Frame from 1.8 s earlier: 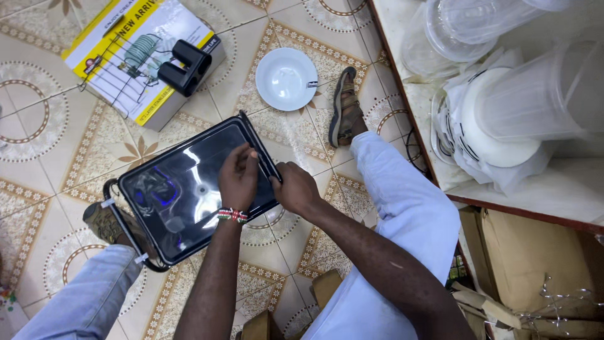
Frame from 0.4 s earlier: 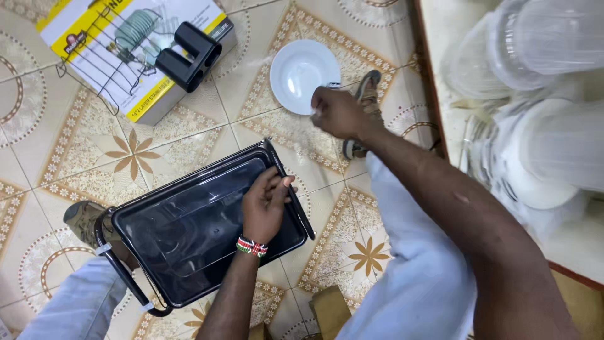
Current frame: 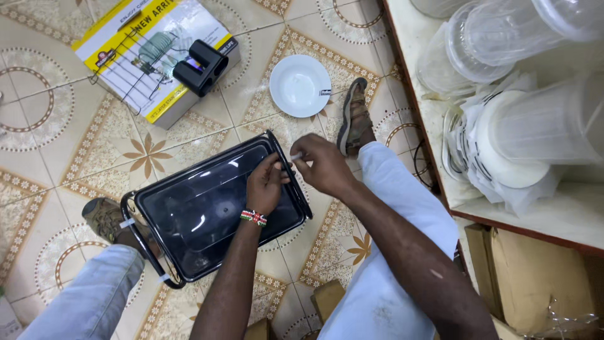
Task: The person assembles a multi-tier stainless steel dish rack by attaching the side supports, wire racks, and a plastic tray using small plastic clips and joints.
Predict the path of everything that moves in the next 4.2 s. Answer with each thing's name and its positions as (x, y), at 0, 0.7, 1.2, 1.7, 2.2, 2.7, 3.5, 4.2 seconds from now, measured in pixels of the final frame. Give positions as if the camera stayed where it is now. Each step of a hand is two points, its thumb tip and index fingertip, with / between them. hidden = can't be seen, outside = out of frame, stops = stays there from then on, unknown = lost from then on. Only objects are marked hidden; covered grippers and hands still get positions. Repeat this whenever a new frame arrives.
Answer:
black wire dish rack with tray: (217, 208) (216, 207) (218, 205) (213, 206) (215, 206) (215, 205) (215, 203) (225, 177)
small white plastic clip: (296, 157) (281, 158) (282, 156) (275, 155) (275, 151) (275, 149) (276, 147) (273, 140)
left hand: (276, 165)/(281, 155) (280, 167)/(280, 154) (279, 158)/(283, 156) (271, 156)/(280, 159) (270, 152)/(282, 159) (270, 149)/(282, 159) (271, 150)/(282, 160) (281, 186)/(279, 179)
right hand: (296, 158)/(293, 151) (283, 157)/(280, 148) (282, 156)/(280, 151) (277, 156)/(276, 151) (279, 151)/(276, 152) (278, 149)/(275, 150) (278, 146)/(277, 148) (301, 89)/(305, 81)

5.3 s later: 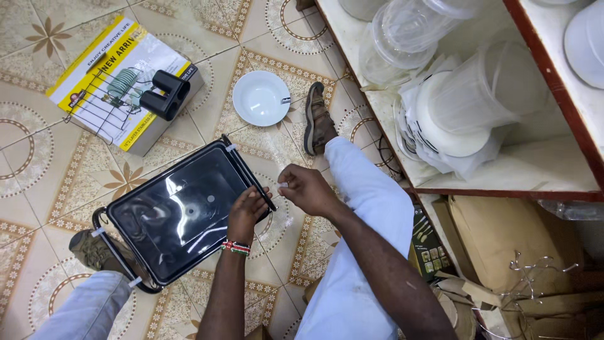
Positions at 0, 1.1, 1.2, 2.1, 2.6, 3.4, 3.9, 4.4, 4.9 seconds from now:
black wire dish rack with tray: (182, 213) (178, 206) (179, 205) (178, 205) (177, 202) (174, 202) (176, 203) (183, 203) (186, 219)
small white plastic clip: (230, 147) (230, 147) (230, 147) (230, 147) (230, 147) (230, 147) (230, 147) (230, 144) (239, 160)
small white plastic clip: (282, 185) (256, 192) (257, 193) (255, 195) (254, 194) (253, 194) (258, 194) (259, 199) (269, 209)
left hand: (256, 196)/(259, 186) (256, 194)/(249, 182) (256, 195)/(249, 182) (255, 197)/(248, 183) (249, 195)/(246, 185) (247, 194)/(245, 186) (247, 194)/(247, 187) (90, 221)/(99, 217) (99, 183)/(139, 203)
right hand: (281, 190)/(281, 182) (262, 190)/(262, 190) (262, 190)/(261, 190) (261, 191)/(260, 192) (260, 190)/(260, 193) (257, 189)/(259, 194) (256, 180)/(260, 191) (240, 169)/(247, 180) (247, 185)/(251, 188)

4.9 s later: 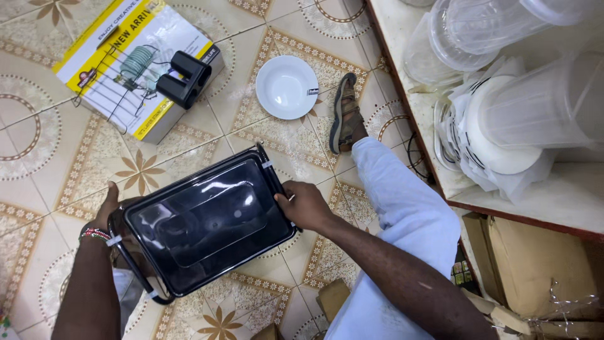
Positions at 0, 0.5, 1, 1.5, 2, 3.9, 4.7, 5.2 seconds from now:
black wire dish rack with tray: (206, 223) (208, 227) (218, 207) (215, 187) (215, 185) (209, 191) stops
small white plastic clip: (266, 164) (280, 181) hidden hidden hidden hidden hidden hidden
black plastic cutlery holder: (184, 79) (184, 79) (184, 79) (184, 79) (184, 79) (185, 71) (289, 159) (273, 166)
left hand: (113, 177)/(154, 199) (145, 194)/(152, 207) (138, 221)/(152, 218) (160, 244)/(162, 239) (177, 255)/(181, 246) (230, 302)/(231, 281) (240, 283)/(232, 260) (232, 283)/(225, 259)
right hand: (277, 196)/(280, 199) (298, 184)/(294, 218) (323, 172)/(296, 193) (295, 177)/(283, 181) (281, 165)/(273, 167) (195, 65)/(204, 72) (291, 167)/(295, 153) (266, 180)/(272, 165)

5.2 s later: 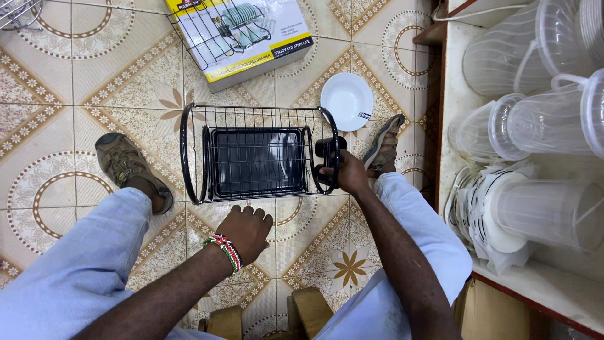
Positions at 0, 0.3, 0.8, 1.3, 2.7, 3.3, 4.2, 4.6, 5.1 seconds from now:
black wire cup holder: (206, 31) (206, 31) (206, 31) (206, 31) (206, 31) (213, 31) (273, 237) (83, 182) (150, 149)
left hand: (265, 245)/(265, 222) (264, 238)/(264, 217) (268, 241)/(268, 221) (199, 164)/(199, 144) (263, 245)/(270, 222) (243, 216)/(244, 197) (289, 269)/(296, 220) (144, 223)/(152, 183) (147, 142)/(172, 145)
right hand: (322, 170)/(330, 159) (327, 173)/(336, 162) (317, 175)/(325, 166) (341, 143)/(345, 126) (242, 59)/(248, 72) (235, 34)/(231, 42) (289, 264)/(290, 272) (337, 240)/(331, 240) (346, 205)/(339, 202)

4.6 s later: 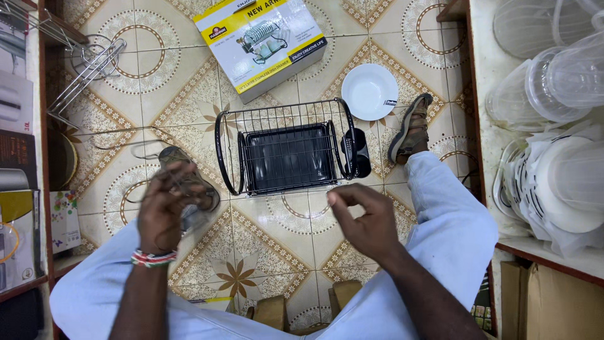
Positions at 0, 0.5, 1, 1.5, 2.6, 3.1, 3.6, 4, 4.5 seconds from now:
black wire dish rack with tray: (286, 152) (286, 152) (286, 152) (286, 152) (285, 143) (282, 113) (280, 111) (280, 112) (280, 107)
black plastic cutlery holder: (356, 153) (356, 153) (356, 153) (356, 153) (358, 150) (351, 116) (350, 115) (350, 115) (347, 107)
black wire cup holder: (142, 170) (197, 154) (213, 145) (220, 153) (227, 148) (224, 123) (225, 121) (223, 122) (222, 130)
left hand: (182, 197)/(187, 166) (193, 146)/(212, 148) (209, 142)/(226, 144) (218, 147)/(234, 150) (214, 132)/(217, 133) (205, 104)/(210, 104) (206, 100)/(208, 96) (196, 103)/(207, 108) (192, 76)/(187, 78)
right hand: (331, 196)/(326, 197) (346, 170)/(340, 169) (346, 168)/(340, 165) (347, 167)/(340, 164) (355, 120)/(353, 118) (346, 86)/(344, 84) (344, 87)/(344, 85) (343, 87)/(342, 90) (349, 100)/(350, 96)

